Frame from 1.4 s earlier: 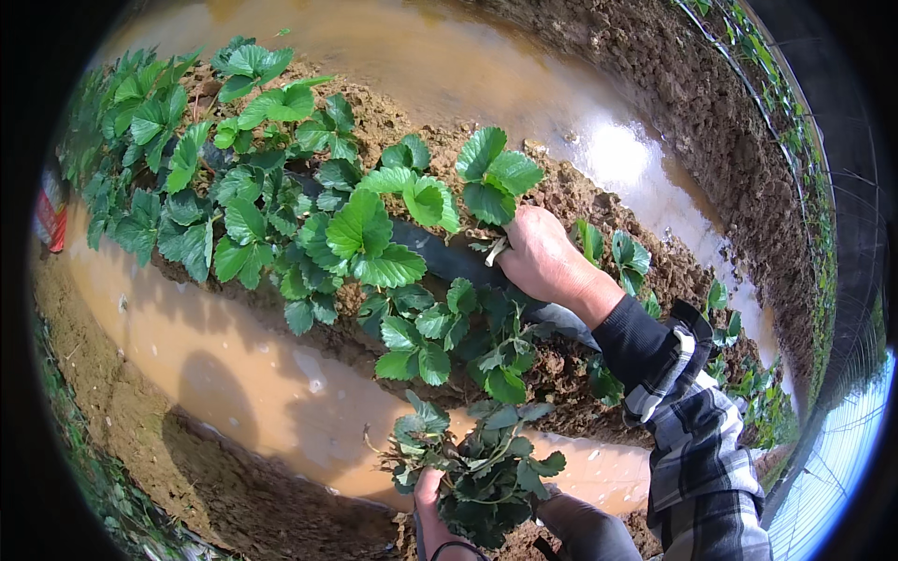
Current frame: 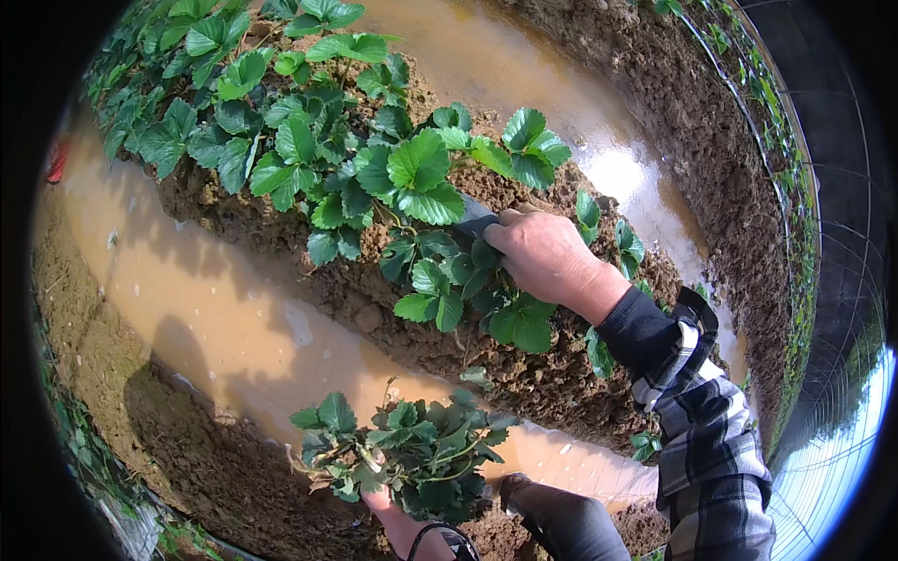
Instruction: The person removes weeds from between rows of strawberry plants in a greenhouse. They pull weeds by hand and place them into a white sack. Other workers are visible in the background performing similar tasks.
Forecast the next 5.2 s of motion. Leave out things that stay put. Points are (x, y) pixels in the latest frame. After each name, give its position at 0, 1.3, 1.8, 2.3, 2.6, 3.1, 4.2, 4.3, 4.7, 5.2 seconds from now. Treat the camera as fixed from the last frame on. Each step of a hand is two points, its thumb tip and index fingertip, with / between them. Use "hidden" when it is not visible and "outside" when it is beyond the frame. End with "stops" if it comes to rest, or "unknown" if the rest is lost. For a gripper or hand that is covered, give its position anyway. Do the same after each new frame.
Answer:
bunch of pulled leaves and weeds: hidden (414, 450) (413, 453) (413, 449) (416, 449) (414, 451) (424, 465) (423, 465) (416, 467) (408, 465)
right hand: (516, 254)/(504, 241) (474, 242)/(472, 237) (476, 244)/(476, 240) (484, 250)/(484, 242) (495, 251)/(490, 240) (522, 228)/(532, 223) (396, 272)/(403, 255) (410, 226)/(422, 217) (419, 212)/(413, 202) (411, 223)/(408, 213)

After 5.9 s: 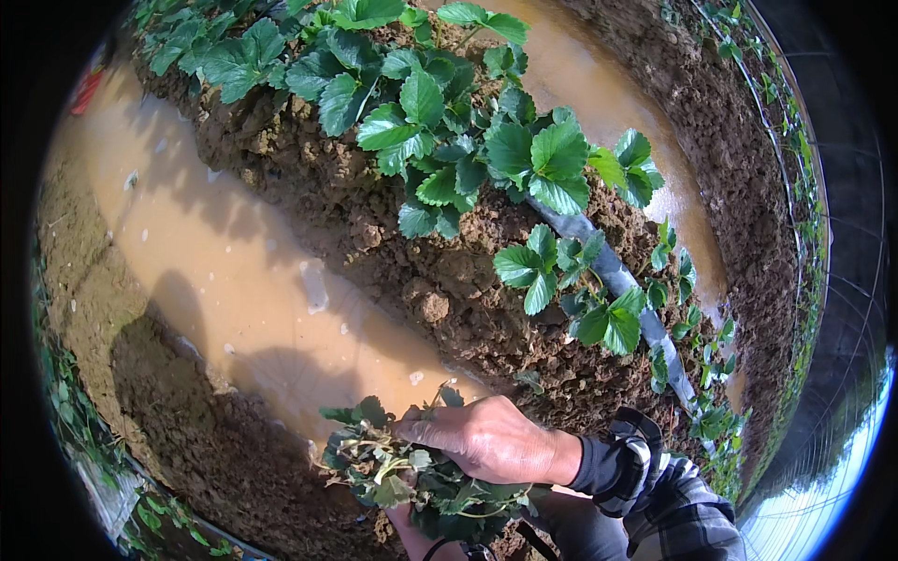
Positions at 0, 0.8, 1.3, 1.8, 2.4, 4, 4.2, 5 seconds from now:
bunch of pulled leaves and weeds: (421, 477) (434, 452) (429, 455) (436, 450) (438, 450) (428, 454) (429, 454) (419, 464)
right hand: (456, 441)/(400, 412) (449, 192)/(439, 181) (518, 227)/(507, 210) (504, 234)/(494, 219) (494, 196)/(486, 182) (508, 209)/(501, 180) (507, 215)/(504, 204) (417, 418)/(386, 370)

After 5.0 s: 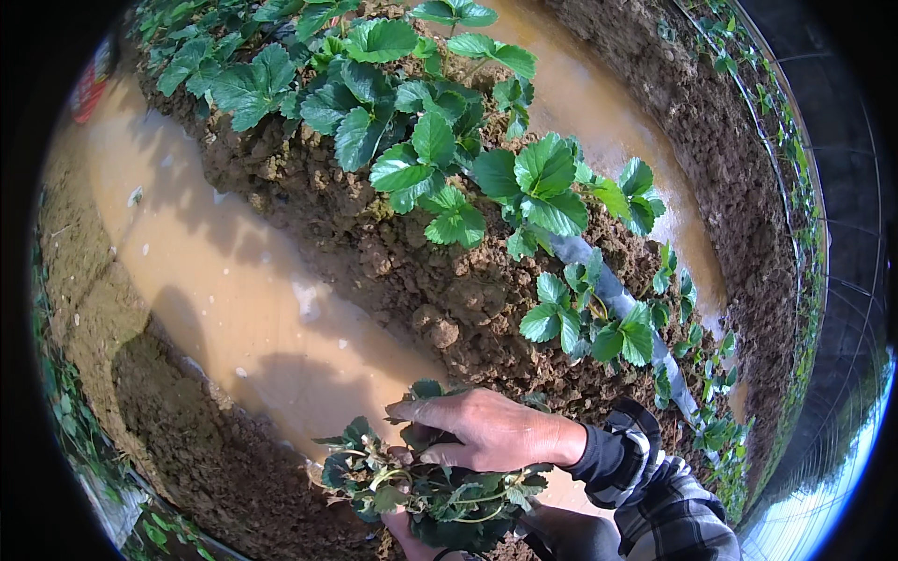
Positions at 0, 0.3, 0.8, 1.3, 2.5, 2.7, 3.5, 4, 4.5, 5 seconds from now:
bunch of pulled leaves and weeds: (428, 484) (437, 473) (434, 466) (436, 461) (424, 473) (434, 477) (501, 504) (504, 488) (506, 486) (516, 483)
left hand: (388, 468)/(390, 446) (390, 466)/(393, 444) (393, 459)/(396, 438) (395, 454)/(399, 433) (397, 465)/(398, 445) (398, 473)/(397, 451) (462, 506)/(462, 484) (478, 482)/(482, 462) (485, 475)/(489, 455) (496, 465)/(499, 448)
right hand: (430, 441)/(399, 396) (488, 273)/(484, 265) (478, 188)/(484, 157) (418, 126)/(417, 128) (472, 434)/(437, 406) (499, 476)/(474, 448) (580, 333)/(564, 335) (585, 304)/(574, 299) (563, 330)/(555, 321) (576, 357)/(571, 351)

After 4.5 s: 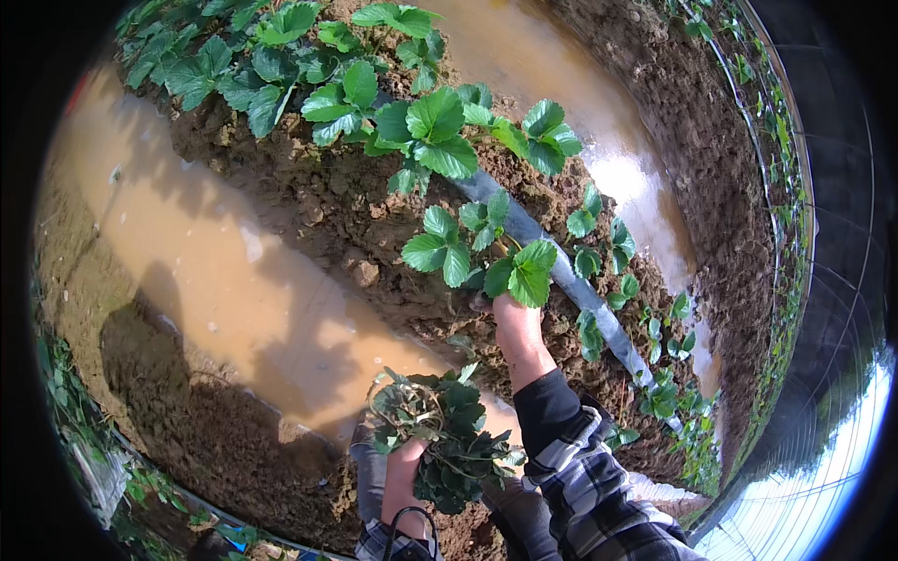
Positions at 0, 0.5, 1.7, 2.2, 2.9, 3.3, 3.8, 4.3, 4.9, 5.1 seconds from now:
bunch of pulled leaves and weeds: (439, 432) (450, 429) (457, 432) (458, 430) (458, 432) (449, 419) (424, 418) (418, 426) outside hidden
left hand: (418, 418)/(424, 400) (429, 410)/(434, 393) (437, 433)/(440, 415) (442, 437)/(445, 420) (439, 434)/(442, 415) (437, 425)/(440, 405) (418, 418)/(421, 399) (392, 430)/(397, 410) outside unknown
right hand: (496, 276)/(488, 267) (505, 303)/(502, 297) (513, 263)/(510, 233) (517, 264)/(510, 240) (495, 254)/(505, 251) (504, 228)/(511, 228) (519, 232)/(524, 224) (606, 363)/(607, 365) outside unknown

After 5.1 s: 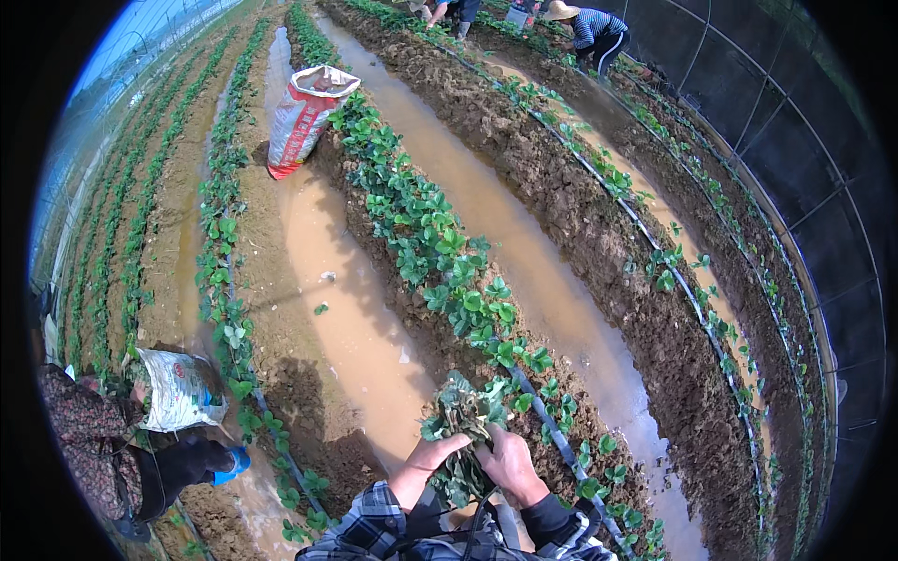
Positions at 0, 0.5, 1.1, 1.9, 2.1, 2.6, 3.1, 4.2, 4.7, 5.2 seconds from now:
bunch of pulled leaves and weeds: (463, 432) (454, 406) (366, 405) (271, 368) (247, 333) (204, 240) (170, 269) (291, 70) (324, 78) (322, 92)
left hand: (468, 439)/(471, 419) (460, 410)/(466, 387) (361, 406)/(367, 392) (228, 350)/(247, 342) (208, 312)/(225, 304) (179, 209)/(194, 201) (140, 249)/(153, 235) (288, 54)/(287, 51) (328, 84)/(332, 70) (340, 171)/(347, 173)
right hand: (480, 447)/(486, 438) (466, 424)/(475, 399) (364, 429)/(373, 419) (422, 274)/(434, 277) (494, 259)/(500, 257) (521, 232)/(524, 226) (537, 174)/(526, 179) (442, 166)/(439, 169) (410, 187)/(414, 194) (383, 222)/(392, 229)

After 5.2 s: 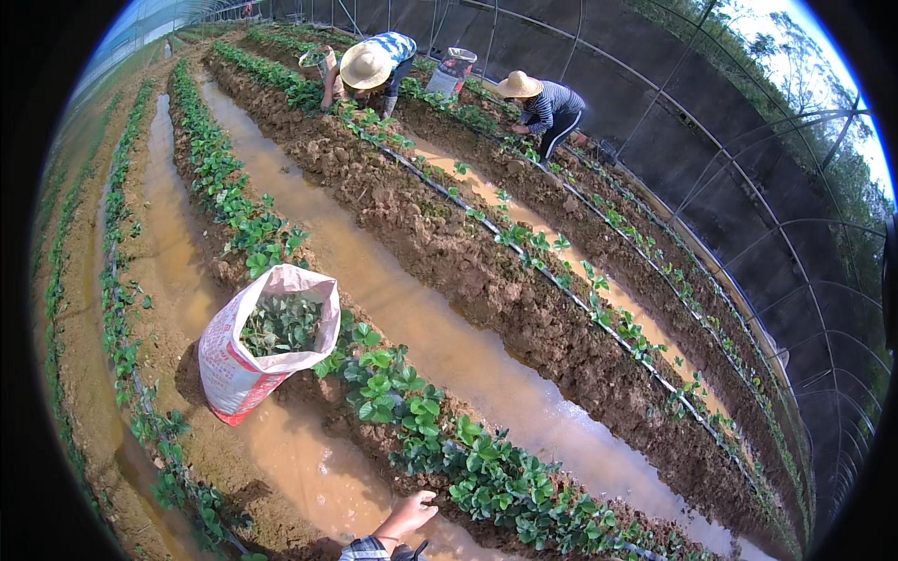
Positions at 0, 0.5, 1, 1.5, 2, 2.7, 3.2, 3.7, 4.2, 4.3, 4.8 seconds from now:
single strawberry leaf with stem: hidden hidden hidden hidden hidden hidden (593, 526) (577, 536) (559, 548) (562, 548) hidden
left hand: (436, 505)/(432, 492) (432, 437)/(431, 417) (417, 503)/(416, 491) outside/(541, 553) (596, 551)/(603, 546) (579, 559)/(583, 554) (590, 537)/(589, 525) (562, 556)/(564, 548) (559, 545)/(564, 537) (563, 541)/(566, 532) (560, 520)/(570, 512)
right hand: outside outside outside outside outside/(606, 558) outside/(585, 560) outside (587, 548)/(587, 544) (590, 535)/(591, 531) (583, 532)/(584, 529) (587, 519)/(586, 514)

